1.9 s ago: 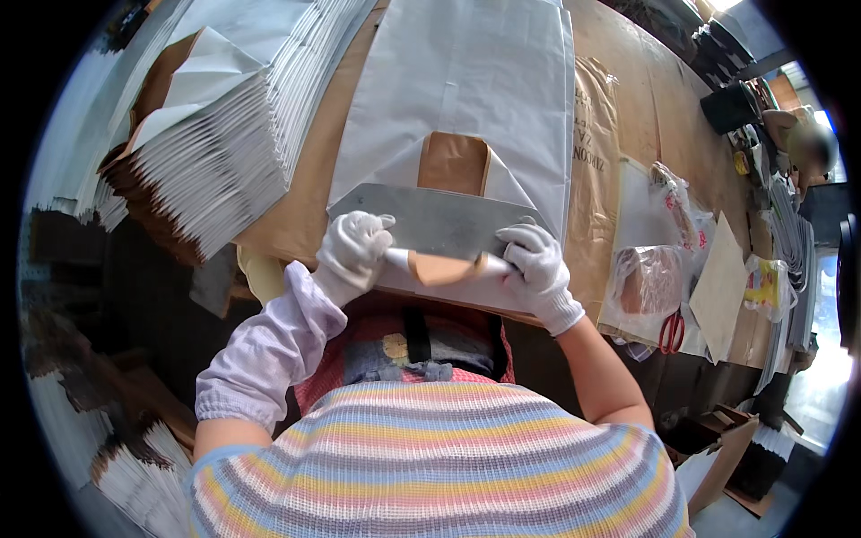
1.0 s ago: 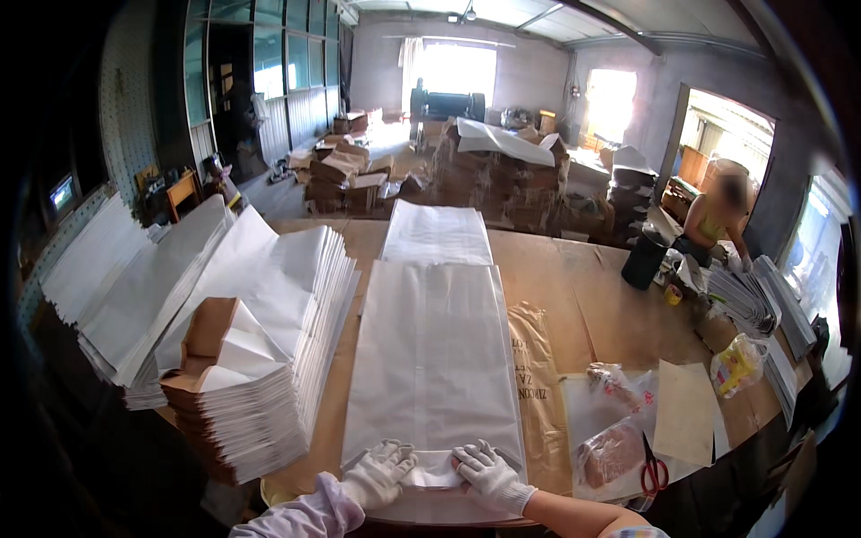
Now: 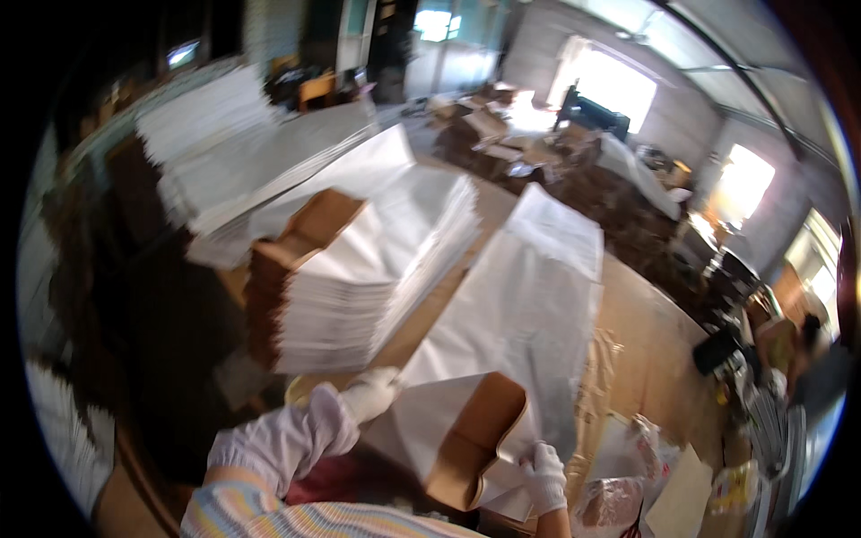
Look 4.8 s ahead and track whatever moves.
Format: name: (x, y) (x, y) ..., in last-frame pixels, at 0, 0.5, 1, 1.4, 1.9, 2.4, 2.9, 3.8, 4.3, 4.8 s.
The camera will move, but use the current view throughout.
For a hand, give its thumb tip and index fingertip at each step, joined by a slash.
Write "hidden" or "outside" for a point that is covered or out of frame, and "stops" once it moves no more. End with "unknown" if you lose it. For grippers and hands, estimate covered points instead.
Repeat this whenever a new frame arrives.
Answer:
flat gray metal folding plate: (505, 413) (554, 387) stops
white paper sack with brown lining: (504, 356) (385, 192) (375, 213) stops
white paper sack with brown lining: hidden (481, 353) (476, 362) (502, 375) (503, 380) (509, 354) (502, 351) (508, 353) (516, 348) (518, 349)
left hand: (399, 387)/(399, 383) (293, 157)/(291, 158) (210, 216)/(203, 204) (410, 404)/(425, 379) (387, 390)/(414, 381) (406, 375)/(399, 379) (408, 365)/(391, 374) (452, 420)/(477, 384) (477, 380)/(478, 346) (459, 402)/(474, 365)
right hand: (525, 462)/(535, 447) (427, 258)/(437, 235) (463, 425)/(471, 403) (532, 458)/(555, 457) (533, 469)/(537, 469) (543, 452)/(544, 457) (545, 448)/(551, 449) (484, 429)/(511, 397) (532, 448)/(558, 428) (483, 428)/(500, 406)

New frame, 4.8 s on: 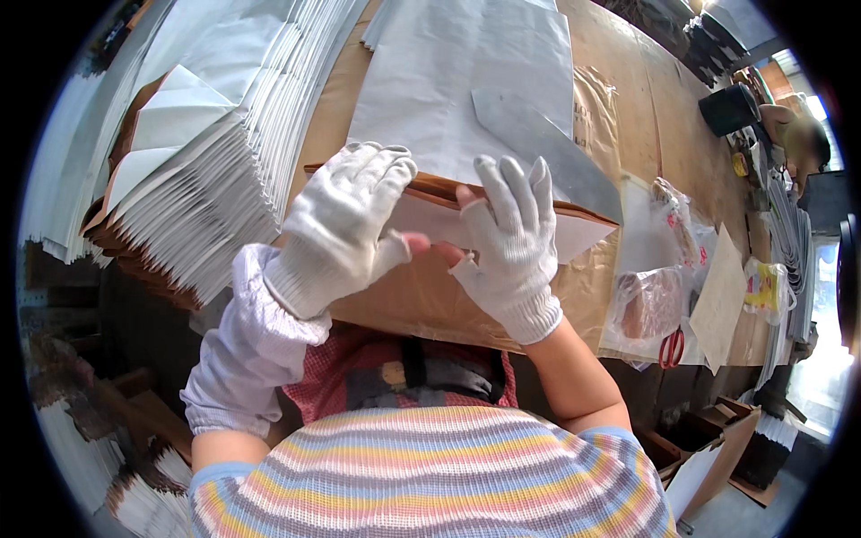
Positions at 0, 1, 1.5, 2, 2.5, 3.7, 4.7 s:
flat gray metal folding plate: (548, 148) (548, 148) (548, 148) (548, 148) (548, 148) (548, 148) (439, 248)
white paper sack with brown lining: (460, 114) (474, 133) (466, 138) (463, 142) (451, 138) (453, 128) (455, 129)
left hand: (409, 224)/(407, 161) (506, 283)/(524, 257) (471, 198)/(471, 158) (337, 213)/(354, 183) (321, 218)/(351, 198) (393, 251)/(382, 194) (373, 258)/(350, 209)
right hand: (460, 246)/(471, 210) (540, 256)/(547, 215) (504, 256)/(527, 215) (475, 238)/(498, 191) (431, 278)/(418, 253) (445, 185)/(448, 162) (511, 229)/(509, 224)

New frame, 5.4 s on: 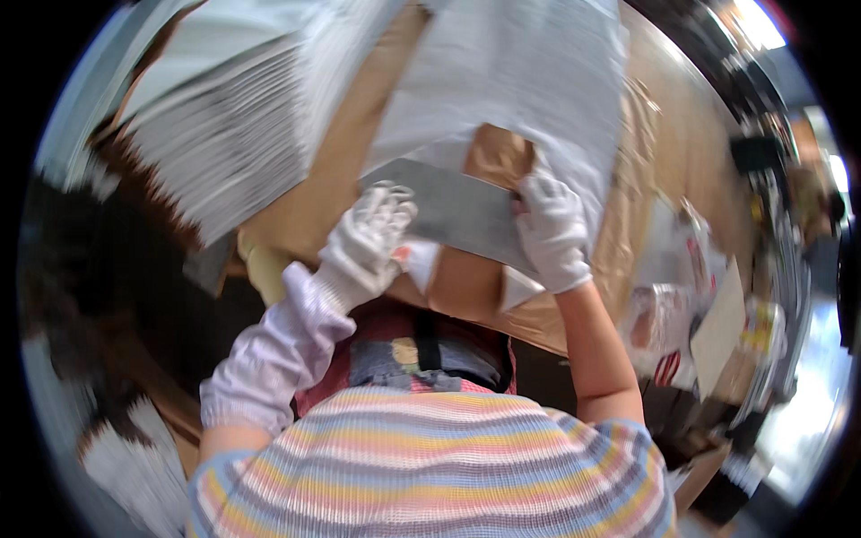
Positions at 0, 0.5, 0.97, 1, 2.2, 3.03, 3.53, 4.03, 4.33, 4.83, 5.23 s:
flat gray metal folding plate: (451, 211) (475, 218) (473, 219) (473, 220) (483, 188) (466, 200) (581, 155) (581, 155) (559, 119) (558, 43) (538, 9)
white paper sack with brown lining: (504, 114) (527, 123) (527, 126) (528, 124) (509, 102) (513, 106) (484, 61) outside outside stops
left hand: (395, 253)/(405, 206) (380, 244)/(399, 205) (377, 252)/(400, 210) (376, 252)/(400, 209) (427, 183)/(431, 138) (374, 200)/(365, 166) (338, 77)/(347, 72) (109, 139)/(109, 134) (88, 179)/(77, 164) (389, 169)/(387, 125) (387, 172)/(385, 128)
right hand: (513, 211)/(518, 188) (472, 243)/(490, 194) (476, 241)/(494, 195) (477, 240)/(494, 195) (524, 212)/(546, 200) (534, 211)/(562, 199) (544, 226)/(541, 216) (254, 79)/(248, 69) (538, 167)/(570, 151) (607, 67)/(610, 60) (529, 57)/(535, 45)

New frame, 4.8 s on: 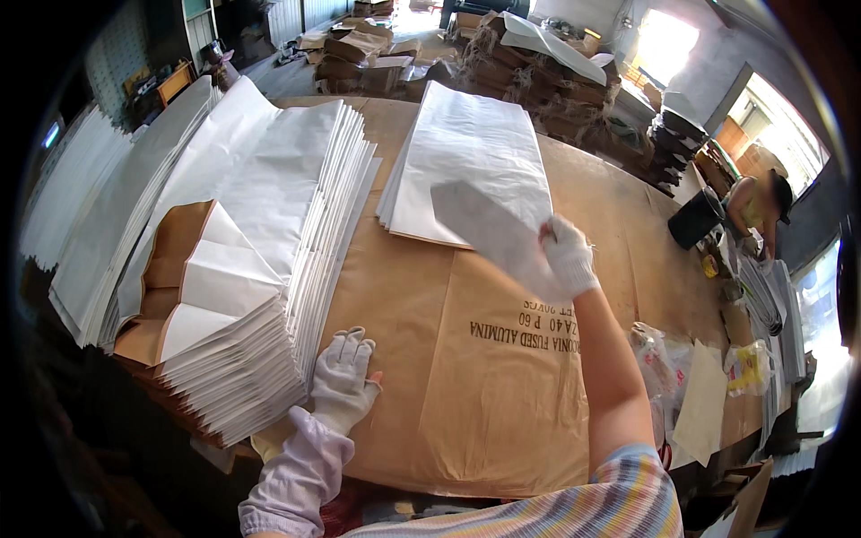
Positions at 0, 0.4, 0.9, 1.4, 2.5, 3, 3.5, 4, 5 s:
flat gray metal folding plate: (498, 239) (477, 205) (476, 204) (479, 228) (462, 447) (500, 296) (514, 320) stops
white paper sack with brown lining: (474, 161) (469, 166) (461, 170) (463, 185) (463, 368) (463, 349) (484, 384) (474, 385) (469, 352)
bunch of flat white paper sacks: hidden (469, 171) (462, 175) (465, 190) (461, 369) (462, 355) (481, 385) (468, 384) (450, 482)
left hand: (376, 380)/(369, 344) (375, 384)/(368, 349) (379, 381)/(369, 346) (379, 378)/(370, 342) (354, 409)/(347, 381) (356, 420)/(354, 390) (352, 395)/(363, 373) (360, 418)/(371, 391) (354, 406)/(346, 413)
right hand: (544, 239)/(545, 229) (477, 246)/(480, 232) (478, 243)/(478, 228) (494, 263)/(494, 261) (505, 461)/(528, 431) (511, 334)/(530, 313) (570, 420)/(565, 417) (548, 435)/(560, 425) (547, 424)/(548, 422)

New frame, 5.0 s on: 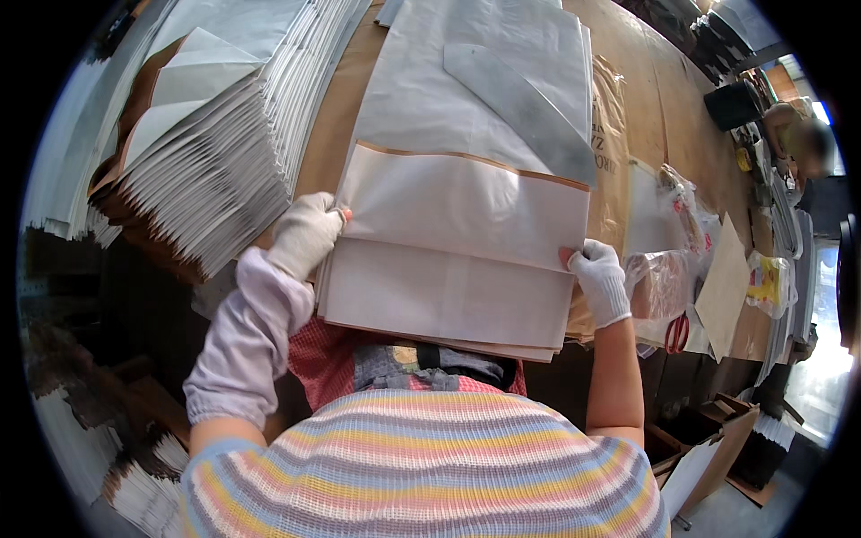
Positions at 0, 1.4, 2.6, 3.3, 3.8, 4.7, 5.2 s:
white paper sack with brown lining: (478, 134) (475, 135) (490, 167) (483, 158) (483, 156) (453, 148) (461, 145)
left hand: (347, 214)/(338, 224) (388, 229)/(379, 159) (420, 311)/(422, 290) (468, 239)/(475, 196) (424, 215)/(423, 177) (364, 261)/(373, 208) (389, 260)/(385, 205)
right hand: (566, 252)/(566, 252) (534, 255)/(563, 208) (616, 298)/(575, 251) (513, 273)/(535, 230) (502, 267)/(527, 223) (384, 272)/(377, 247) (453, 198)/(455, 172)

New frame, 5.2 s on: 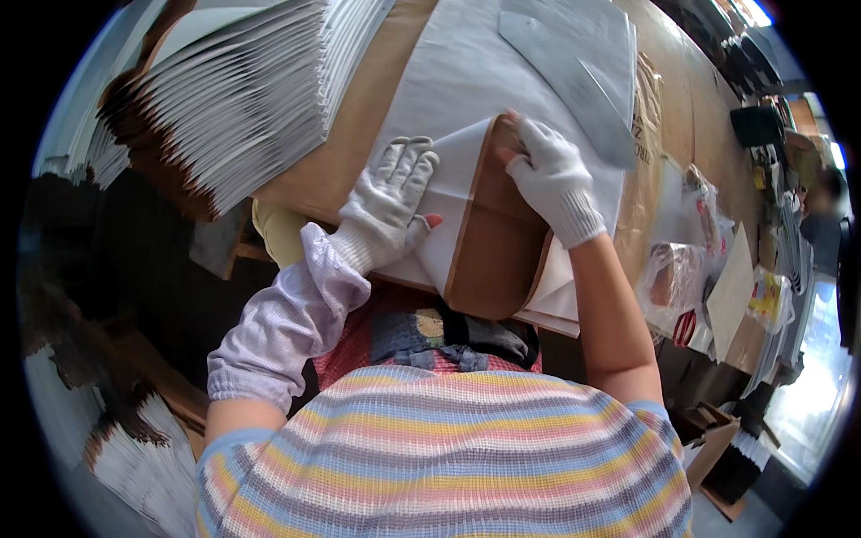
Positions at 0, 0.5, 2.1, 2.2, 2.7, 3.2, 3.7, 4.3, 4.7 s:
flat gray metal folding plate: (572, 83) (558, 58) (466, 211) (479, 208) (478, 215) (484, 209) (498, 181) (485, 211) (475, 208)
white paper sack with brown lining: (518, 108) (504, 112) (512, 105) (524, 110) (534, 115) (528, 112) (529, 100) (525, 110) (528, 101)
left hand: (422, 214)/(429, 155) (418, 252)/(441, 181) (413, 250)/(421, 205) (404, 243)/(417, 203) (395, 244)/(417, 205) (411, 225)/(425, 215) (437, 172)/(433, 113) (466, 250)/(502, 198) (386, 189)/(374, 159)
right hand: (503, 158)/(507, 133) (559, 102)/(582, 86) (541, 205)/(541, 190) (505, 233)/(510, 192) unknown

